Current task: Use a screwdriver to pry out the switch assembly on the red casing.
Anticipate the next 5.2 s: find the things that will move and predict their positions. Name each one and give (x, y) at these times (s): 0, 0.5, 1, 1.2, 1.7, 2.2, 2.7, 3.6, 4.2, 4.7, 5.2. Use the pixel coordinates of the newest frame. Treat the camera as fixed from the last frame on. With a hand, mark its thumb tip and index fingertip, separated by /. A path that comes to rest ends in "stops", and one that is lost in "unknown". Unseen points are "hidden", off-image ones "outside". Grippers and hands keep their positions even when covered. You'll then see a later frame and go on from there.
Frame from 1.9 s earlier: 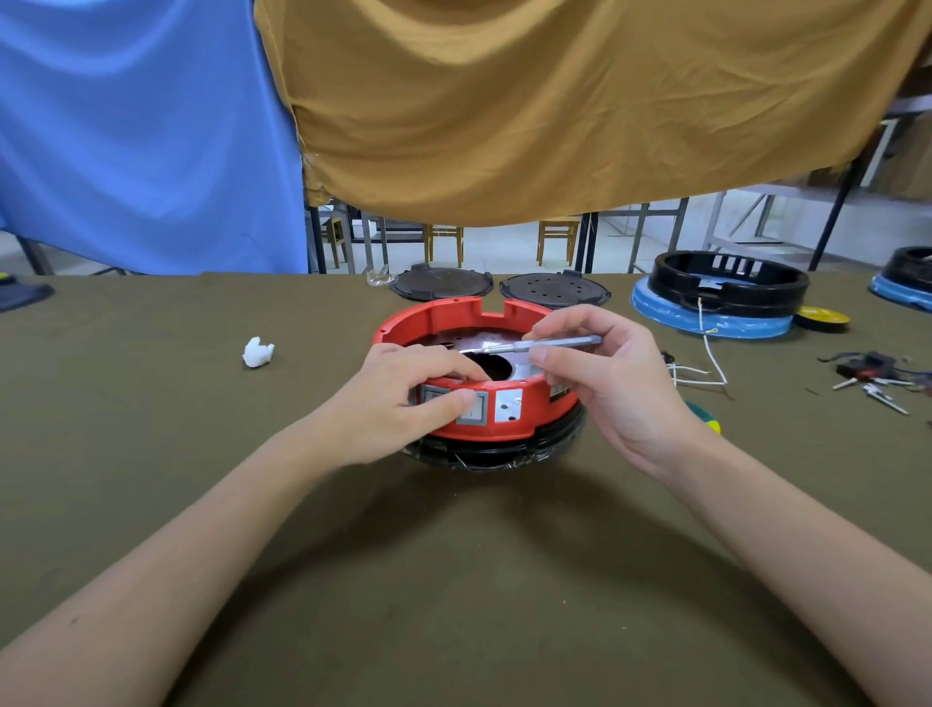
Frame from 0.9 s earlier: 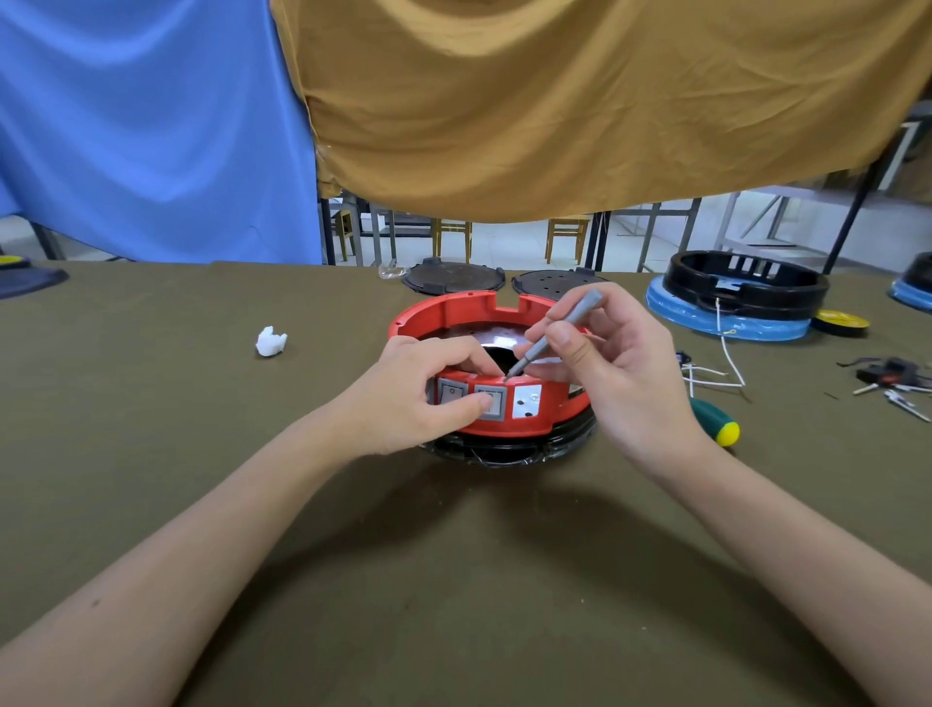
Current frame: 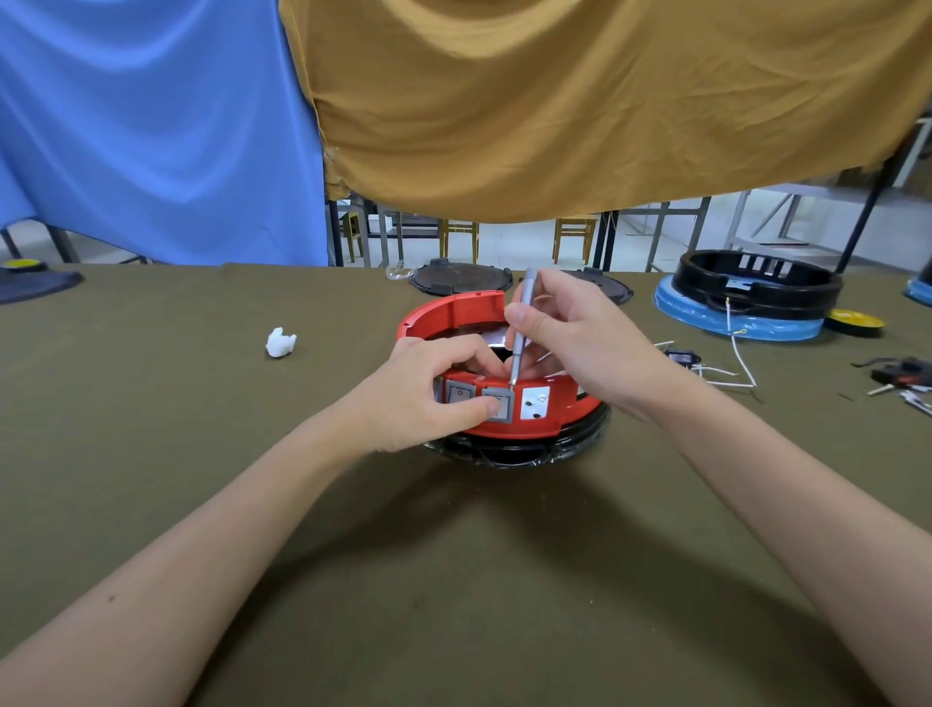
slim silver screwdriver: (521, 327) (536, 331) (525, 329) (529, 327) (536, 330) (527, 330) (532, 331) (534, 331) (530, 339) stops
left hand: (503, 400)/(504, 381) (510, 419)/(493, 391) (513, 421)/(495, 392) stops
right hand: (509, 303)/(509, 312) (518, 316)/(527, 323) (509, 302)/(507, 317) (517, 304)/(516, 314) (520, 309)/(525, 314) (514, 297)/(512, 322) (521, 299)/(517, 319) (523, 309)/(521, 312) (515, 326)/(524, 335) (513, 318)/(513, 330) (516, 325)/(518, 334)

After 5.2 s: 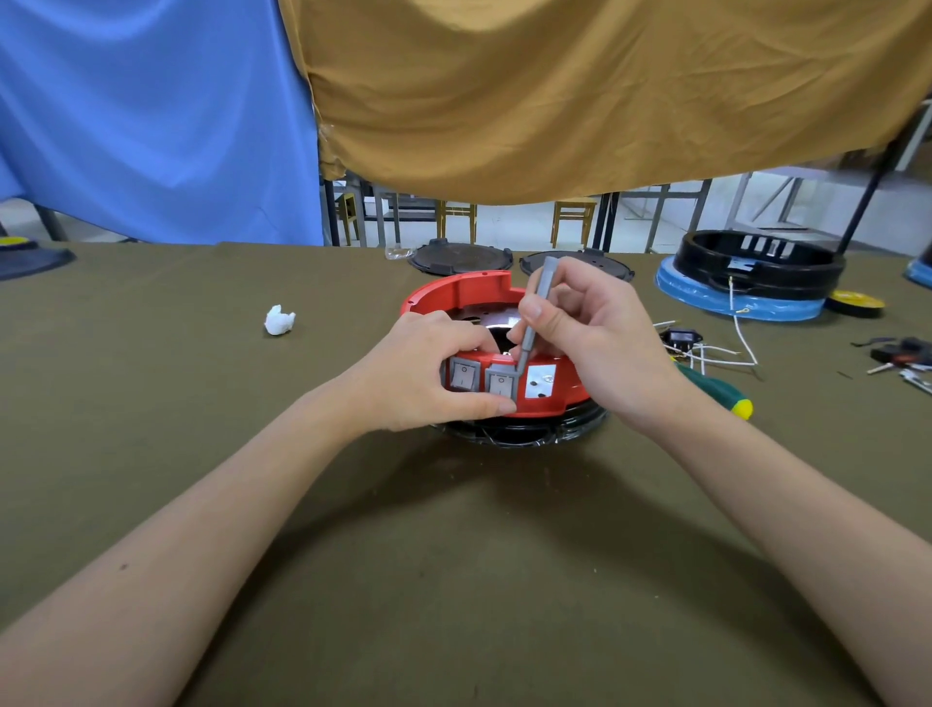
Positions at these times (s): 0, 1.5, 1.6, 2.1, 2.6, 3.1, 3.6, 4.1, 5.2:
slim silver screwdriver: (534, 316) (489, 308) (493, 306) (504, 312) (486, 313) (496, 316) (487, 314) (501, 315) (550, 314)
left hand: (517, 400)/(502, 368) (523, 403)/(521, 353) (523, 400)/(520, 352) (524, 399)/(513, 359) (526, 402)/(523, 358) (525, 400)/(518, 359) (528, 401)/(521, 356) (527, 400)/(516, 357) (502, 374)/(510, 365)
right hand: (522, 297)/(522, 306) (463, 278)/(477, 298) (469, 281)/(483, 299) (486, 300)/(497, 306) (458, 287)/(480, 309) (478, 305)/(493, 318) (459, 288)/(481, 310) (480, 297)/(492, 313) (535, 312)/(541, 310)

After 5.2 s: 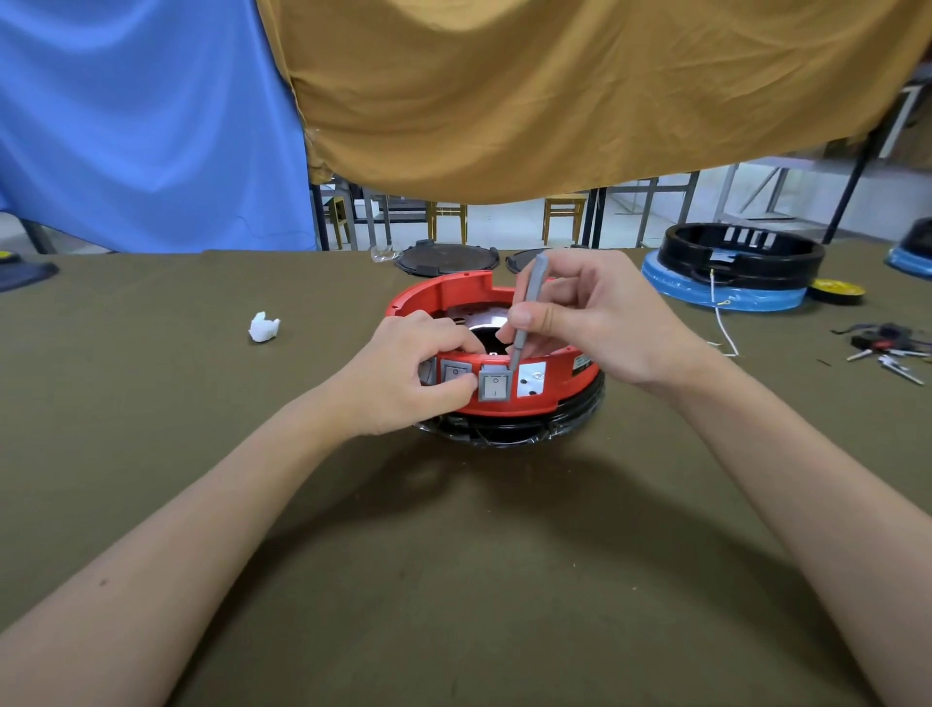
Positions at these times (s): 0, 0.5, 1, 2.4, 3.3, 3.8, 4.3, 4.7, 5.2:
slim silver screwdriver: (526, 312) (523, 308) (520, 313) (472, 315) (473, 316) (523, 309) (527, 311) (527, 307) (539, 291)
left hand: (480, 373)/(490, 364) (480, 372)/(491, 364) (476, 374)/(490, 364) (490, 395)/(500, 365) (493, 395)/(499, 364) (489, 394)/(492, 363) (489, 385)/(493, 364) stops
right hand: (511, 311)/(517, 309) (507, 300)/(512, 306) (506, 299)/(504, 310) (445, 292)/(464, 317) (443, 288)/(469, 310) (504, 294)/(513, 307) (509, 294)/(510, 304) (508, 297)/(511, 304) (525, 266)/(525, 278)

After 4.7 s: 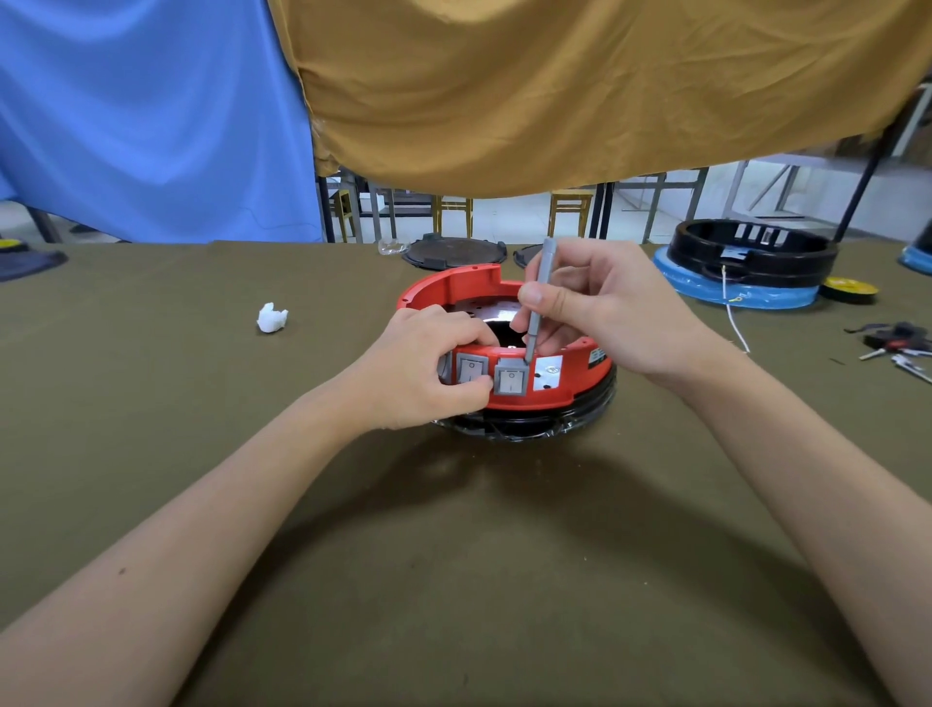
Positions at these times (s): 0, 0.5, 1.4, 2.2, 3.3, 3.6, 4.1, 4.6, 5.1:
red round casing with black base: (507, 351) (504, 349) (400, 331) (386, 333) (389, 338) stops
slim silver screwdriver: (539, 300) (551, 284) (553, 310) hidden (510, 373) (490, 361) (491, 359) stops
grey square rocker switch: (511, 378) (510, 374) (494, 328) (489, 322) (494, 327) stops
left hand: (498, 379)/(502, 356) (495, 374)/(495, 357) (477, 336)/(463, 310) (461, 338)/(458, 321) (460, 331)/(459, 327) (467, 330)/(464, 327) (471, 332)/(467, 336) stops
right hand: (520, 289)/(523, 297) (538, 258)/(537, 271) (551, 294)/(545, 297) (472, 363)/(485, 375) (486, 359)/(510, 370) (486, 375)/(486, 380) (486, 377)/(485, 379) (480, 364)/(487, 368) (493, 371)/(494, 380)

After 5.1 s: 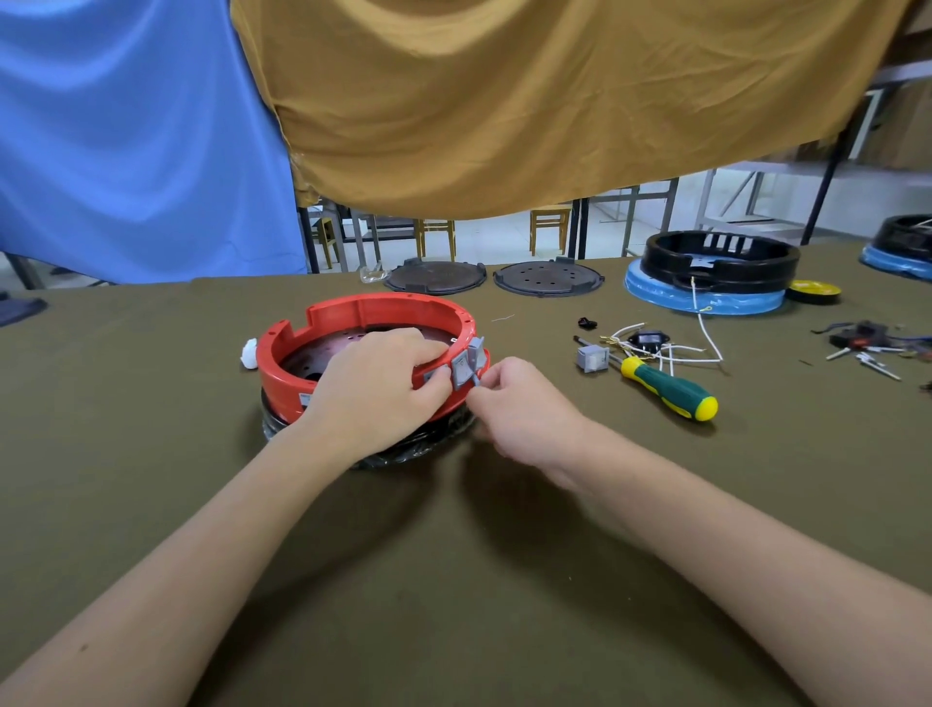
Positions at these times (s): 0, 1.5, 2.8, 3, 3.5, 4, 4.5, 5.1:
slim silver screwdriver: (476, 380) (477, 392) (480, 392) (479, 415) (466, 403) (459, 404) (488, 398) (456, 407)
left hand: (449, 358)/(448, 361) (450, 361)/(451, 372) (456, 357)/(456, 369) (457, 358)/(457, 366) (440, 356)/(451, 373) (443, 359)/(456, 368) (449, 355)/(463, 362) (448, 363)/(445, 380)
right hand: (474, 395)/(474, 404) (449, 393)/(459, 394) (441, 396)/(476, 381) (455, 407)/(472, 408) (442, 418)/(445, 422) (427, 408)/(439, 434) (471, 404)/(493, 412) (421, 417)/(409, 436)

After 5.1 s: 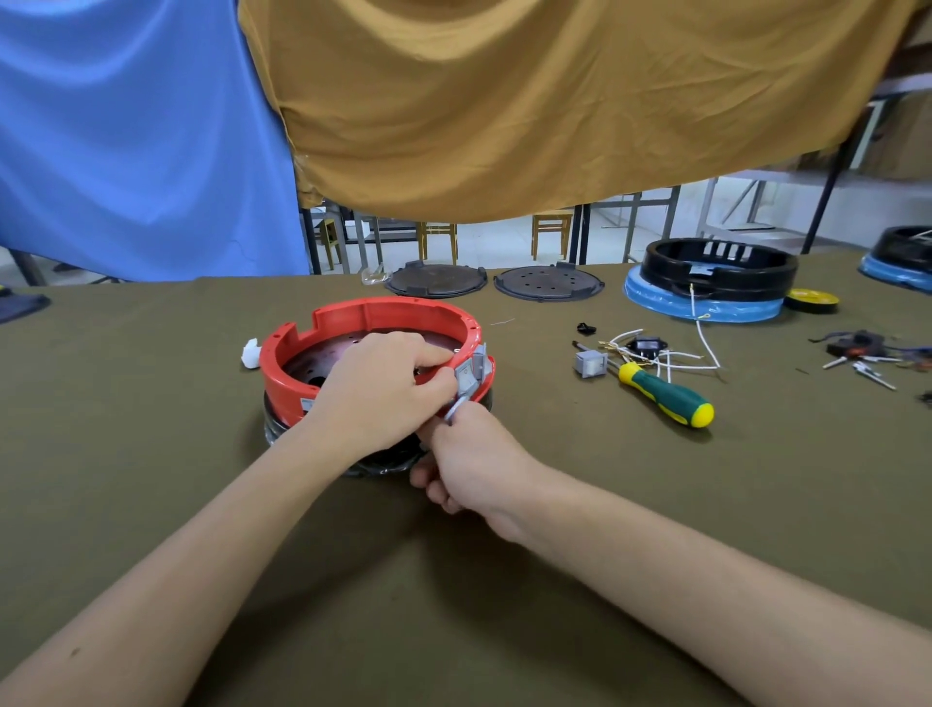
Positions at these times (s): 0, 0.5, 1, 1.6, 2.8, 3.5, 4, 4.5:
slim silver screwdriver: (454, 410) (499, 381) (477, 401) (487, 394) (481, 383) (504, 383) hidden hidden
grey square rocker switch: (479, 361) (478, 361) (478, 358) (474, 357) (475, 357) (478, 357) (479, 361) (545, 336)
left hand: (447, 366)/(443, 383) (452, 356)/(456, 367) (454, 355)/(449, 370) (454, 352)/(446, 369) (456, 359)/(436, 390) (455, 357)/(438, 387) (454, 361)/(437, 383) (456, 364)/(446, 368)
right hand: (419, 419)/(407, 438) (507, 385)/(514, 404) (466, 423)/(459, 423) (492, 409)/(497, 429) (488, 404)/(489, 414) (504, 387)/(514, 407) (480, 373)/(479, 335) (543, 341)/(537, 347)

